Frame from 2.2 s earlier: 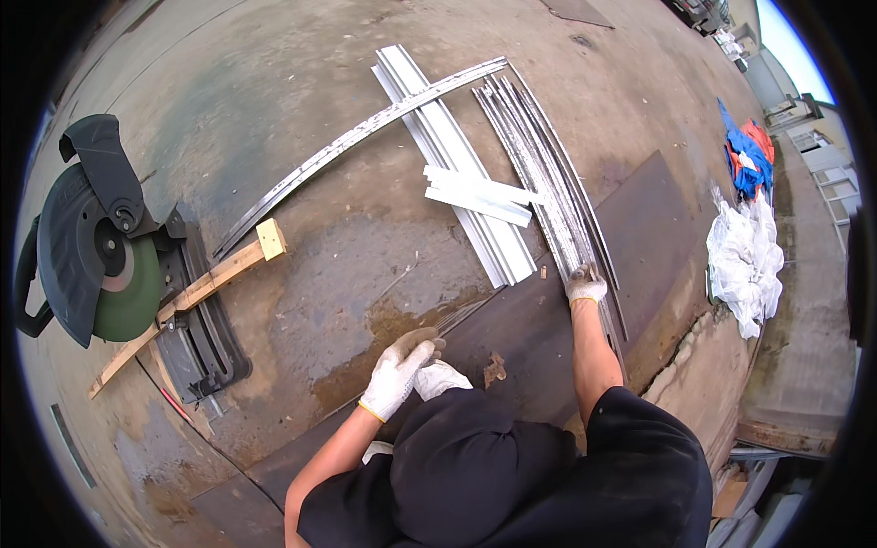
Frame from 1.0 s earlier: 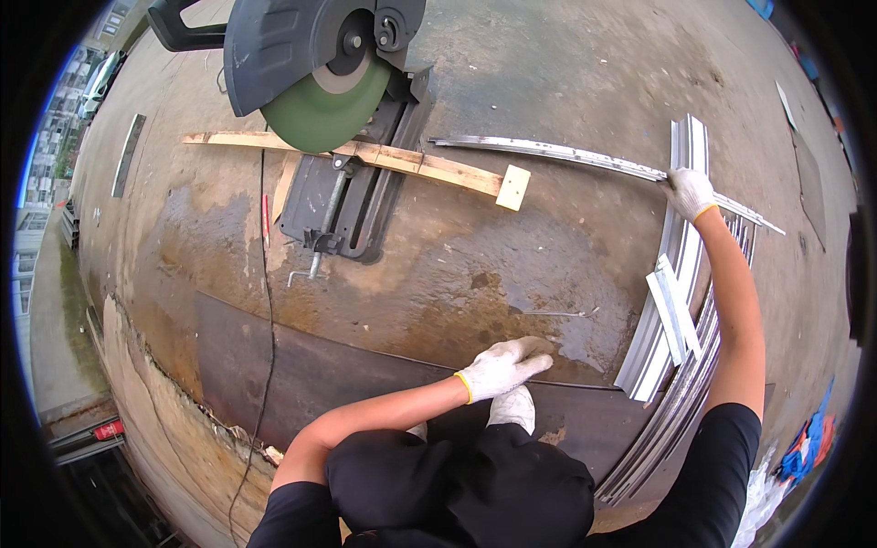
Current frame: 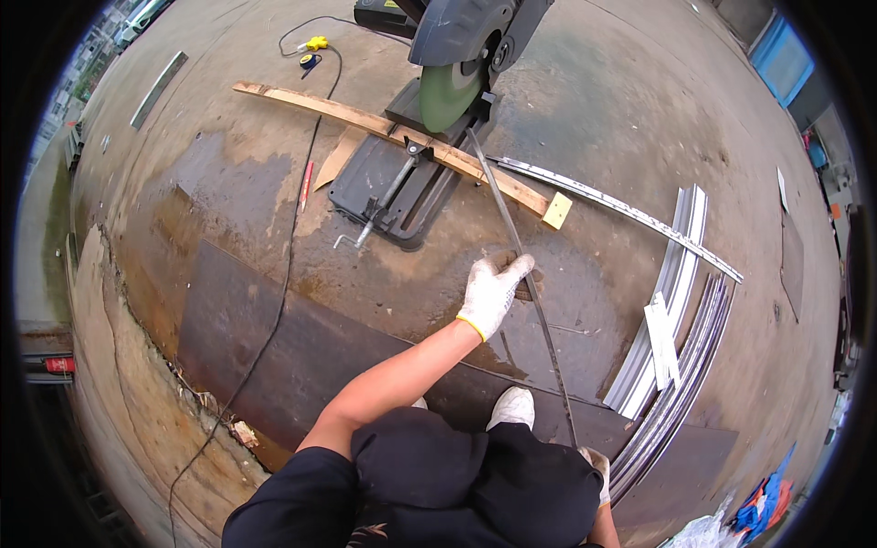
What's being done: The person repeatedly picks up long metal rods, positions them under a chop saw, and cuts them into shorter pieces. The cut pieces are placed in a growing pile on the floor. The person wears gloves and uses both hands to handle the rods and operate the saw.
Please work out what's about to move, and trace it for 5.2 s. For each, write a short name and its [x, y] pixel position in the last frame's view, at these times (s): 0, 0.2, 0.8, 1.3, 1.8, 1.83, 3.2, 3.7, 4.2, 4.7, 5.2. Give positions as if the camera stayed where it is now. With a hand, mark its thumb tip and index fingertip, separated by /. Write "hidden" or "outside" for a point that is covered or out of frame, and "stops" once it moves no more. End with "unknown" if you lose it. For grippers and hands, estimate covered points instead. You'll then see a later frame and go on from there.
long thin metal rod: [532, 290] [523, 287] [517, 271] stops
left hand: [529, 259]/[532, 266] [513, 245]/[516, 248] [504, 235]/[512, 237] [506, 236]/[513, 241] [507, 236]/[506, 238] [508, 236]/[508, 238] [496, 226]/[509, 231] [492, 227]/[506, 232] [492, 223]/[510, 230] [492, 221]/[506, 232] [490, 217]/[506, 223]
right hand: [579, 449]/[577, 463] [571, 438]/[566, 452] [568, 438]/[566, 442] [569, 438]/[566, 439] [563, 439]/[559, 441] [563, 440]/[560, 441] [558, 441]/[562, 432] [553, 439]/[550, 434] [560, 435]/[561, 427] [560, 432]/[563, 422] [562, 428]/[561, 419]

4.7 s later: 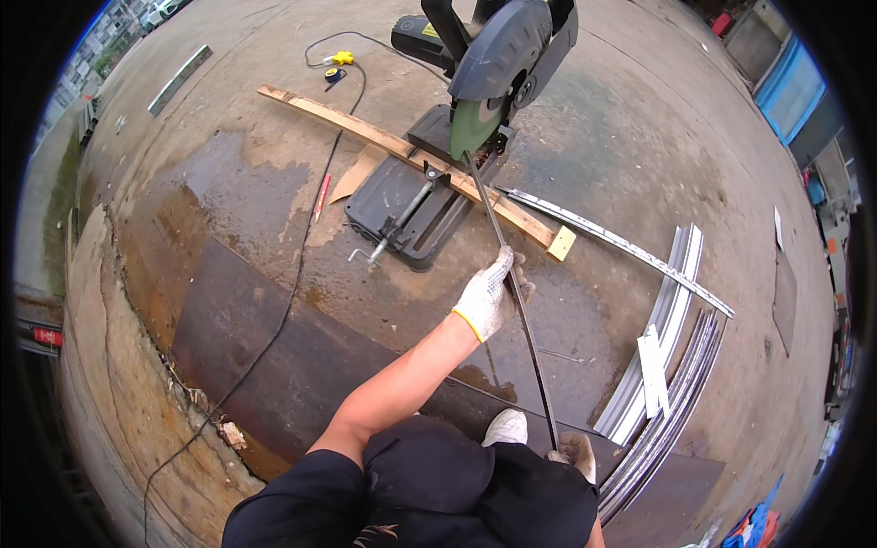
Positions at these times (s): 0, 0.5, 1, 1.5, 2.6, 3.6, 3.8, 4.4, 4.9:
long thin metal rod: [519, 296] [522, 296] [521, 295] [520, 296] [527, 293] [612, 275] [660, 221] [668, 392] [609, 372]
left hand: [503, 249]/[515, 260] [501, 245]/[515, 252] [500, 242]/[515, 246] [494, 239]/[510, 245] [504, 228]/[514, 233] [546, 202]/[569, 208] [607, 230]/[635, 234] [616, 357]/[635, 382] [570, 291]/[578, 292]
right hand: [553, 453]/[556, 443] [554, 448]/[554, 440] [554, 443]/[548, 437] [556, 438]/[547, 434] [565, 422]/[555, 424] [683, 363]/[684, 353] [704, 367]/[707, 356] [773, 390]/[761, 380] [681, 456]/[672, 436]

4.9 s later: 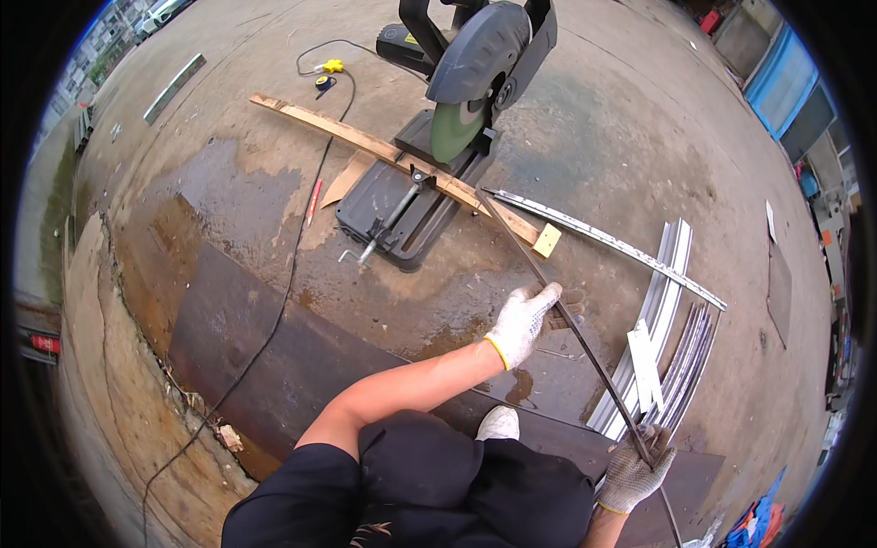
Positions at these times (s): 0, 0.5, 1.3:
long thin metal rod: [596, 364] [522, 312] [517, 308]
left hand: [554, 285]/[562, 286] [522, 252]/[511, 262] [506, 239]/[505, 252]
right hand: [674, 448]/[664, 428] [583, 447]/[567, 436] [570, 443]/[562, 448]

